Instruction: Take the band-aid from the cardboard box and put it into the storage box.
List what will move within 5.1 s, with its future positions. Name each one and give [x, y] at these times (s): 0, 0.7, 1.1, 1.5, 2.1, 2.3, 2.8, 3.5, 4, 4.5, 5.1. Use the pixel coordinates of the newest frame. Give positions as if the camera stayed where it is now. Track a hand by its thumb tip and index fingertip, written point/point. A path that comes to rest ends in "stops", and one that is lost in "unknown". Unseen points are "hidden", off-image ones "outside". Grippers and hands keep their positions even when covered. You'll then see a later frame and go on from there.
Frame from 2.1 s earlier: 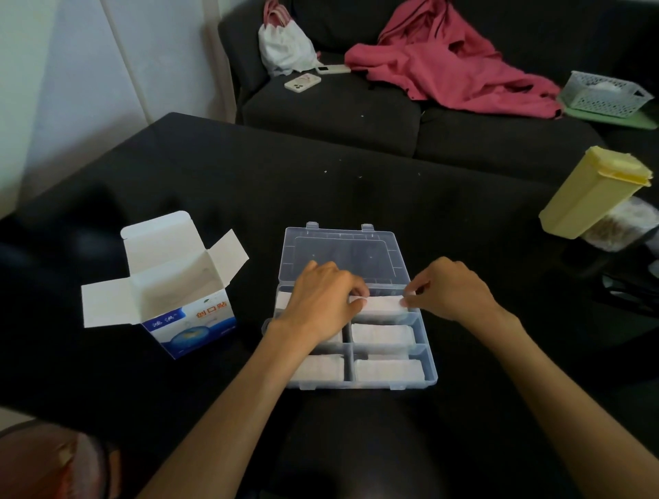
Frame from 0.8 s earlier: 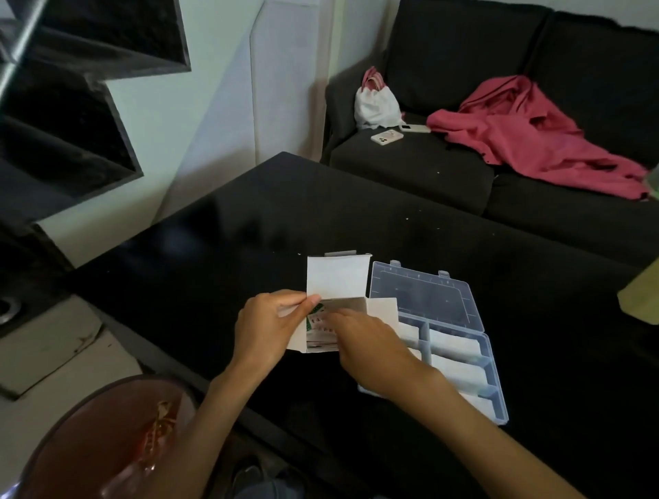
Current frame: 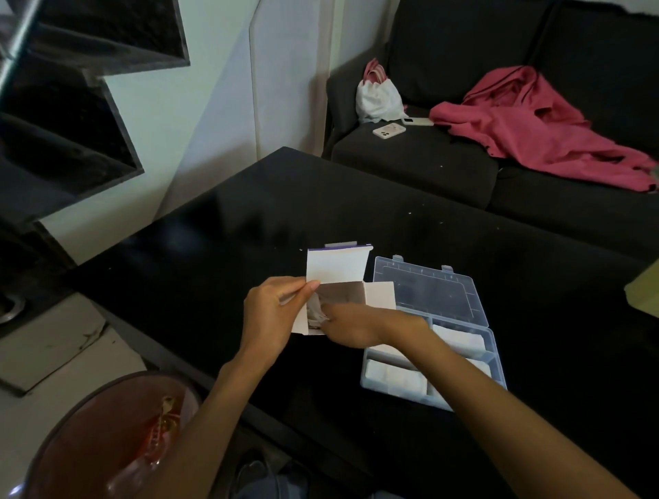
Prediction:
blue and white cardboard band-aid box: [337, 295] [330, 299] [332, 302] [332, 305] stops
bunch of wrapped band-aids: [317, 313] [325, 307] [328, 290] [332, 287] [330, 287] [327, 278] [316, 257] [450, 314] [460, 331] [481, 346] [469, 346]
left hand: [315, 286]/[313, 276] [313, 272]/[314, 280] [304, 264]/[306, 271] [319, 261]/[310, 251] [324, 285]/[323, 277] [316, 271]/[312, 272] [301, 251]/[307, 248] [444, 312]/[434, 292] [454, 351]/[454, 313] [468, 351]/[472, 323] [448, 334]/[462, 326]
right hand: [320, 325]/[313, 322] [323, 307]/[328, 302] [335, 307]/[331, 293] [336, 297]/[331, 291] [336, 295]/[330, 295] [337, 292]/[329, 277] [338, 268]/[336, 246] [450, 320]/[459, 302] [463, 328]/[459, 313] [489, 344]/[491, 336] [484, 345]/[475, 331]

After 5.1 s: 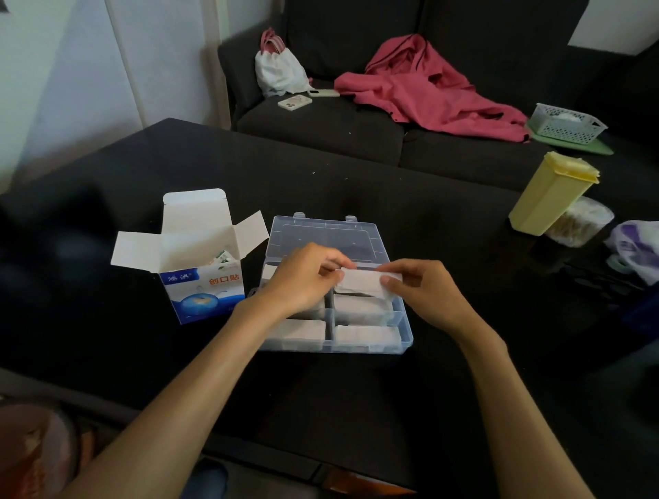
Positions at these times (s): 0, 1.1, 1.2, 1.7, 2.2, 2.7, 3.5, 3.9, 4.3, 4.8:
bunch of wrapped band-aids: [367, 282] [359, 304] [363, 306] [365, 303] [364, 305] [363, 307] [362, 309] [361, 307] [312, 309] [312, 309]
left hand: [344, 274]/[358, 264] [348, 289]/[354, 281] [358, 292]/[359, 283] [347, 292]/[357, 282] [351, 293]/[358, 282] [351, 292]/[355, 288] [351, 296]/[355, 289] [349, 293]/[355, 286] [162, 177]/[165, 164] [166, 286]/[179, 243]
right hand: [381, 278]/[372, 266] [367, 295]/[370, 294] [365, 294]/[371, 292] [393, 288]/[400, 290] [383, 295]/[386, 294] [392, 291]/[400, 294] [391, 301]/[406, 294] [388, 297]/[404, 297] [291, 229]/[282, 207] [226, 299]/[207, 277]

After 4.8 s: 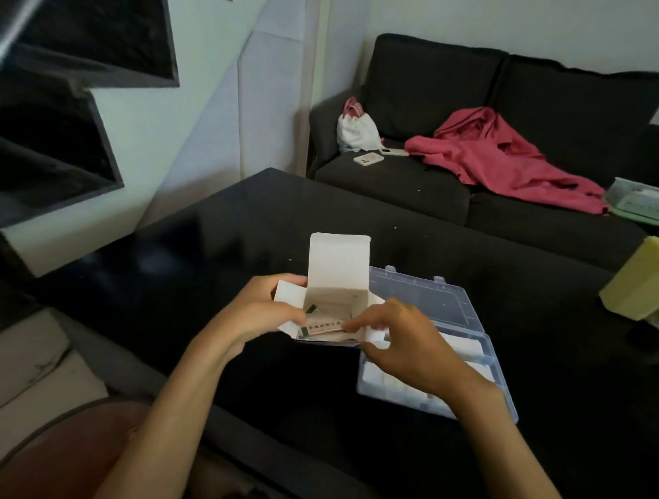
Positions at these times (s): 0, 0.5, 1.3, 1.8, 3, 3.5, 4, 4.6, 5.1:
blue and white cardboard band-aid box: [336, 302] [340, 298] [336, 292] [339, 298] [338, 294] [312, 286] [304, 293] [309, 290] [309, 290]
bunch of wrapped band-aids: [324, 322] [324, 322] hidden hidden [311, 313] [304, 299] [335, 261] [412, 309] [420, 315]
left hand: [305, 323]/[317, 287] [323, 282]/[318, 277] [311, 277]/[309, 272] [309, 278]/[308, 269] [308, 270]/[314, 267] [284, 260]/[284, 256] [277, 254]/[263, 239] [409, 297]/[410, 290] [410, 302]/[409, 297]
right hand: [354, 342]/[338, 320] [338, 317]/[326, 306] [318, 319]/[315, 304] [315, 335]/[315, 322] [311, 325]/[302, 307] [306, 285]/[300, 264] [337, 267]/[335, 260] [406, 319]/[401, 314] [452, 307]/[431, 309]

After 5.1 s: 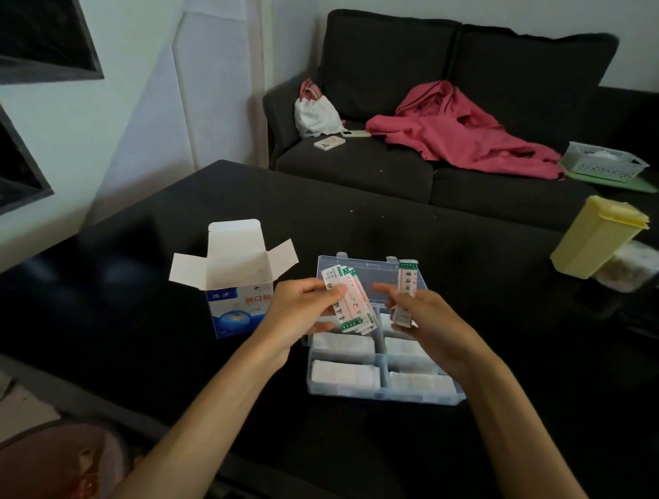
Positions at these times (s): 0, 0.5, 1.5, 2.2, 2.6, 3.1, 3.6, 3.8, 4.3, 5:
bunch of wrapped band-aids: [351, 299] [351, 289] [361, 287] [358, 296] [343, 298] [344, 311] [342, 317] stops
left hand: [346, 286]/[346, 281] [348, 277]/[342, 272] [316, 247]/[344, 277] [351, 290]/[352, 271] [339, 290]/[335, 281] [329, 298]/[330, 291] [325, 307]/[336, 298] stops
right hand: [389, 287]/[368, 291] [356, 290]/[357, 307] [376, 293]/[366, 274] [376, 265]/[370, 246] [361, 294]/[353, 279] [358, 301]/[351, 293] [353, 309]/[355, 303] [375, 289]/[374, 285] [375, 302]/[376, 284] [362, 301]/[376, 280]

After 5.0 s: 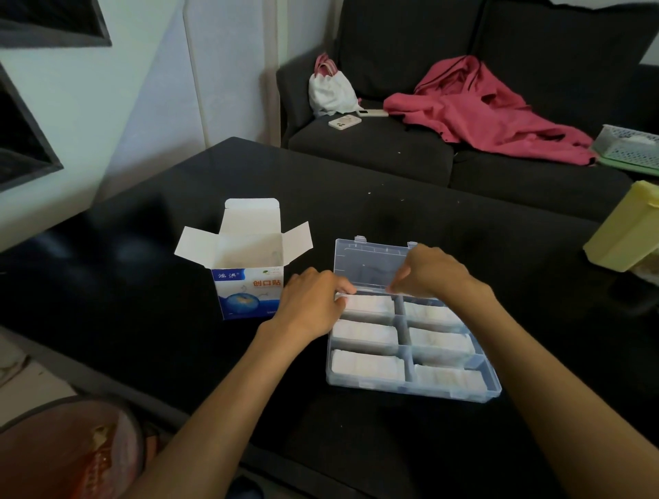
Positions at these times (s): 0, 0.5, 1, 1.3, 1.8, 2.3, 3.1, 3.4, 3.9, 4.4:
blue and white cardboard band-aid box: [248, 266] [248, 266] [244, 268] [265, 277] [267, 277] [272, 269] [255, 260] [261, 274] stops
bunch of wrapped band-aids: hidden hidden hidden [250, 308] [250, 308] [253, 286] [257, 249] [266, 220] [331, 230] [351, 277]
left hand: [345, 294]/[356, 282] [355, 279]/[363, 263] [212, 240]/[211, 247] [241, 271]/[234, 251] [247, 253]/[254, 279] [239, 251]/[250, 265] [222, 234]/[233, 253] [230, 236]/[237, 254] [266, 204]/[305, 264] [352, 275]/[354, 262]
right hand: [384, 289]/[398, 266] [382, 281]/[392, 273] [268, 293]/[245, 264] [290, 322]/[262, 316] [259, 280]/[258, 272] [250, 283]/[252, 275] [275, 245]/[271, 238] [285, 213]/[278, 223] [358, 238]/[362, 223] [371, 293]/[352, 280]

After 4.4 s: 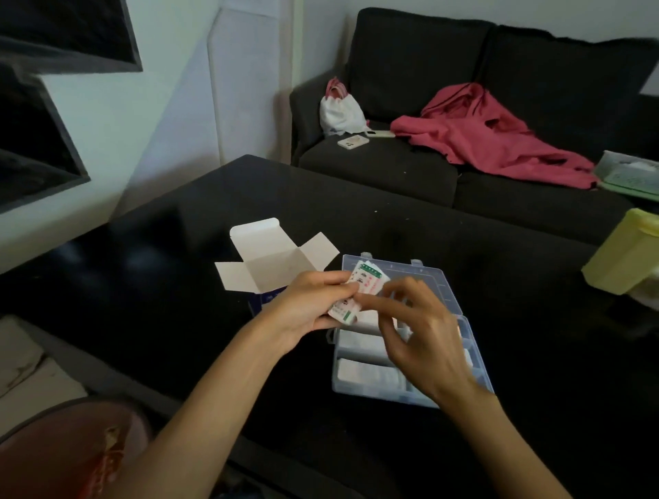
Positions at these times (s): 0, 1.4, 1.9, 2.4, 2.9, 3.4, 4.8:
bunch of wrapped band-aids: [358, 291] [372, 292] [381, 299] [399, 299] [401, 289] [370, 289] [372, 290]
few green-printed wrapped band-aids: hidden hidden hidden [409, 312] [420, 308] [441, 278] [434, 325]
left hand: [359, 289]/[361, 277] [377, 289]/[377, 275] [387, 293]/[386, 282] [412, 303]/[400, 282] [413, 301]/[403, 280] [374, 290]/[387, 278] [376, 291]/[382, 272]
right hand: [376, 306]/[359, 294] [424, 320]/[422, 313] [448, 318]/[428, 320] [412, 295]/[412, 305] [414, 293]/[411, 293] [444, 276]/[437, 273] [436, 314]/[426, 313]

